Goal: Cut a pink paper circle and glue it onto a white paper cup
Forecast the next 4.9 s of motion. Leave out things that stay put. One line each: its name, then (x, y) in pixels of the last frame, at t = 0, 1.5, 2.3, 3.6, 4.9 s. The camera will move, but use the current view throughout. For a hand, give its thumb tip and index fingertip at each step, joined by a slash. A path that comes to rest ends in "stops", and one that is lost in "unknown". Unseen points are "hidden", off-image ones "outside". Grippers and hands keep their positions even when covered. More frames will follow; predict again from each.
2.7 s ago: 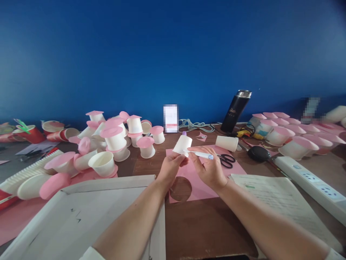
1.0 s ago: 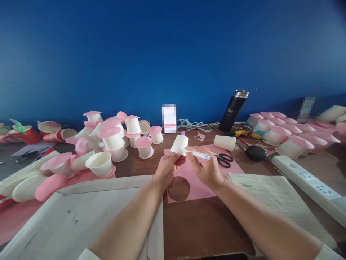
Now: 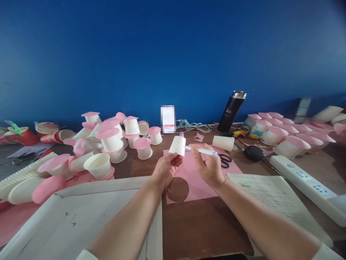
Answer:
white and purple glue pen: (204, 151) (198, 153) (200, 152) (196, 154) (200, 152)
right hand: (193, 151)/(190, 147) (189, 153)/(185, 153) (190, 152)/(187, 151) (188, 154)/(184, 151) (190, 152)/(188, 152)

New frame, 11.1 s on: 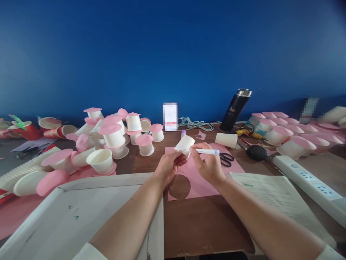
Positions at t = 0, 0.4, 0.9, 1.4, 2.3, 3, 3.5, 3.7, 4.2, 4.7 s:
white and purple glue pen: (206, 151) (205, 152) (207, 148) (200, 145) (202, 144) (206, 148) (202, 152) stops
left hand: (182, 151)/(184, 152) (185, 151)/(185, 153) (182, 150)/(183, 152) (181, 150)/(181, 152) (183, 151)/(182, 152) (182, 148)/(182, 150) (182, 149)/(183, 151) (183, 149)/(183, 151) (185, 152)/(185, 156) (183, 153)/(184, 160)
right hand: (193, 150)/(192, 150) (192, 151)/(191, 151) (192, 147)/(191, 148) (197, 142)/(195, 144) (197, 141)/(198, 145) (192, 147)/(190, 146) (190, 151)/(188, 149) (189, 153)/(186, 150) (191, 151)/(187, 148) (190, 152)/(187, 150)

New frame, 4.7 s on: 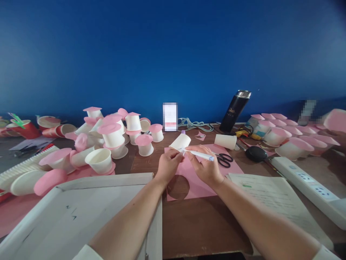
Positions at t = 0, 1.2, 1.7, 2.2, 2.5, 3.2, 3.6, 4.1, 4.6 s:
white and purple glue pen: (200, 154) (203, 153) (205, 152) (204, 152) (202, 152) (199, 156) (200, 154) (203, 152) (206, 151)
right hand: (189, 153)/(186, 151) (190, 151)/(188, 150) (191, 150)/(189, 148) (191, 150)/(189, 147) (190, 152)/(188, 149) (187, 153)/(186, 152) (188, 153)/(187, 151) (192, 150)/(190, 148) (194, 149)/(193, 144)

